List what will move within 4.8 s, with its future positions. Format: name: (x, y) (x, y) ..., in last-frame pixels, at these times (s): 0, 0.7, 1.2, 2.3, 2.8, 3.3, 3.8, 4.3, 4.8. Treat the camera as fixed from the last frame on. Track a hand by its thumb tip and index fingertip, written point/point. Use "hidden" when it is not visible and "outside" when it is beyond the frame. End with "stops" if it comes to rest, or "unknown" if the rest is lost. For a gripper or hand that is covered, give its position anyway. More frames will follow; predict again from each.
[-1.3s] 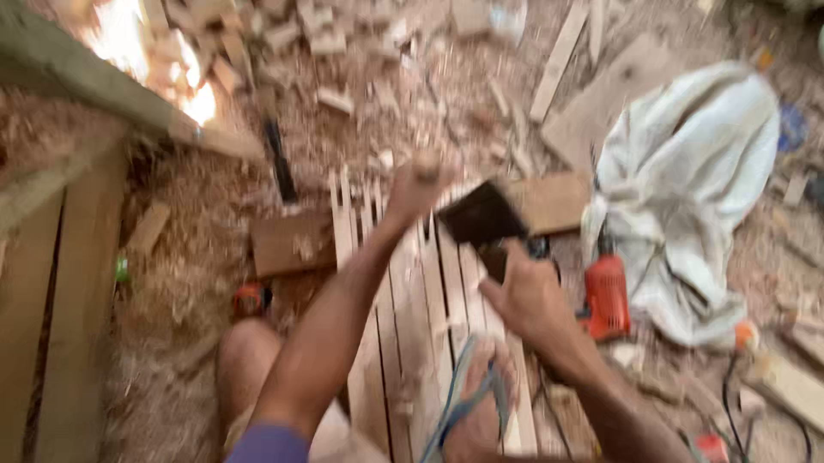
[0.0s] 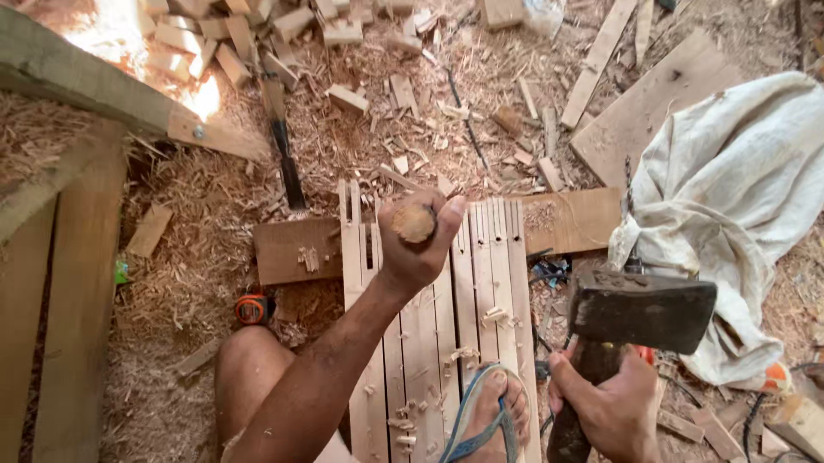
wooden-handled narrow chisel: (415, 225) (439, 280) (438, 302) (449, 280) (447, 307) (327, 137) (400, 197) (450, 214) (454, 139)
hatchet with dark wooden handle: (605, 350) (531, 321) (535, 361) (546, 357) (507, 376) (514, 373) (550, 369) (692, 266) (627, 159)
left hand: (462, 202)/(444, 233) (490, 275)/(481, 280) (483, 266)/(458, 288) (489, 264)/(461, 289) (482, 328)/(473, 338) (362, 113)/(349, 133) (433, 177)/(434, 195) (484, 192)/(472, 221) (480, 125)/(479, 144)
right hand: (558, 357)/(565, 364) (504, 345)/(521, 346) (516, 378)/(517, 375) (520, 368)/(528, 369) (495, 392)/(500, 403) (498, 389)/(502, 400) (526, 384)/(533, 375) (606, 278)/(621, 276) (586, 202)/(600, 185)

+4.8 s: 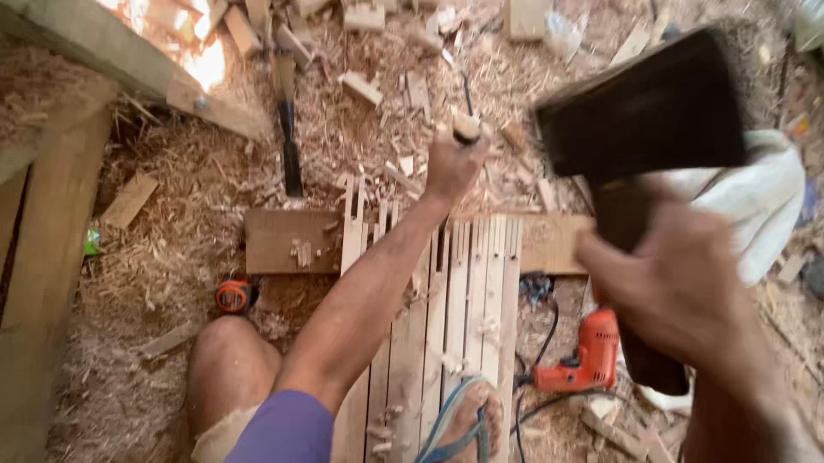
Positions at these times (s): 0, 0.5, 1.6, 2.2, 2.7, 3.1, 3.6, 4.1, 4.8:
wooden-handled narrow chisel: (460, 152) (446, 159) (444, 177) (444, 190) (443, 191) (440, 187) (438, 185) (380, 208) (315, 322)
hatchet with dark wooden handle: (628, 206) (582, 172) (581, 139) (579, 142) (554, 146) (531, 240) (520, 364) (517, 356) (512, 354)
left hand: (486, 143)/(483, 160) (470, 132)/(467, 145) (466, 142)/(464, 152) (470, 154)/(465, 167) (467, 164)/(464, 174) (460, 164)/(461, 170) (461, 165)/(461, 173) (422, 178)/(416, 199) (327, 274)/(323, 292)
right hand: (589, 238)/(600, 224) (556, 199)/(565, 168) (538, 142)/(552, 137) (528, 115)/(535, 126) (504, 138)/(524, 124) (506, 257)/(513, 253) (495, 369)/(504, 370) (494, 355)/(500, 356) (405, 359)/(377, 354)

